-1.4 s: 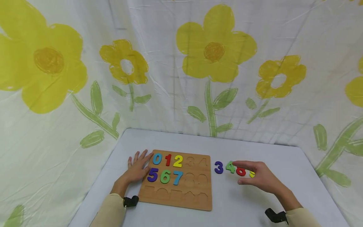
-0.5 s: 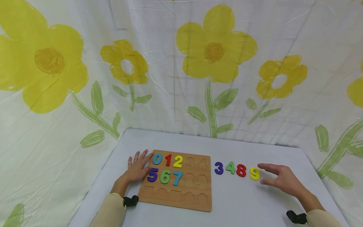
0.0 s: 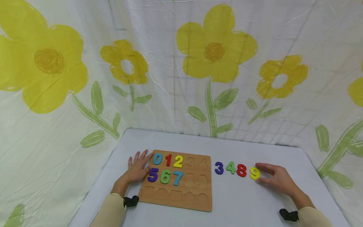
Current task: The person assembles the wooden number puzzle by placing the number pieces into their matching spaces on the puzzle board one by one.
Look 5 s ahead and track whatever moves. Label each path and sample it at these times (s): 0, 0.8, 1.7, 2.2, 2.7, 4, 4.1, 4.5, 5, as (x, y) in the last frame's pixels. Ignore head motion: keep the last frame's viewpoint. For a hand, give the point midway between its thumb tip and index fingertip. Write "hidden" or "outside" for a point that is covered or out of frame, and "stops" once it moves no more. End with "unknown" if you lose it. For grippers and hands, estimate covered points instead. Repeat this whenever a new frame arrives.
yellow number 9 piece: (255, 173) (255, 173) (237, 174) (223, 174) (210, 174) (203, 181) stops
right hand: (253, 173) (252, 173) (235, 174) (221, 174) (208, 175) (199, 181) (199, 181) (198, 181) (203, 177)

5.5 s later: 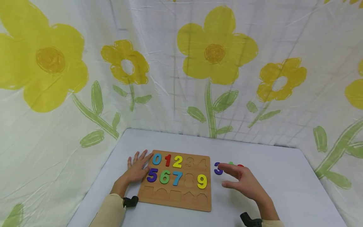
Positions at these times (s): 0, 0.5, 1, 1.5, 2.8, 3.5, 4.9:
red number 8 piece: (240, 166) (240, 166) (240, 166) (240, 166) (241, 170) (242, 169) (205, 173)
right hand: (218, 174) (238, 172) (252, 173) (245, 171) (239, 170) (240, 168) (202, 173)

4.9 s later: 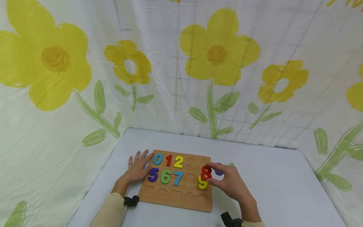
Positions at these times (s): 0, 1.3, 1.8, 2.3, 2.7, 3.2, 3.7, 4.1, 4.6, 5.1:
red number 8 piece: (206, 173) (190, 180) stops
right hand: (203, 173) (186, 180) (186, 179) (198, 175) (219, 170) (239, 169) (240, 169) (234, 169) (230, 168) (229, 169)

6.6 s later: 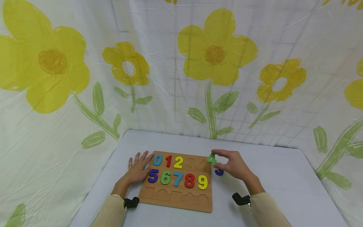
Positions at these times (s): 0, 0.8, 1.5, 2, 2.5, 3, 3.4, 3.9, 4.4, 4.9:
green number 4 piece: (212, 159) (203, 165) stops
right hand: (210, 159) (201, 164) (201, 166) (206, 162) (218, 163) (225, 164) (225, 165) (221, 167) (217, 168) (216, 169)

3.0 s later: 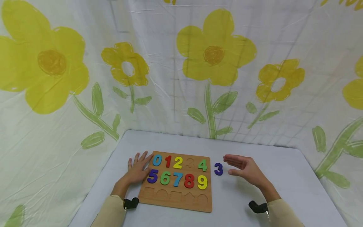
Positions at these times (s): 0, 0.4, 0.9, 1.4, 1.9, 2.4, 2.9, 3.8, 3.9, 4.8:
purple number 3 piece: (218, 169) (218, 169) (218, 169) (219, 168) (218, 168) (219, 168) (218, 166) (204, 155) (201, 155) (194, 161)
right hand: (224, 164) (224, 165) (220, 167) (217, 168) (216, 169) (216, 169) (215, 165) (201, 154) (199, 154) (190, 160)

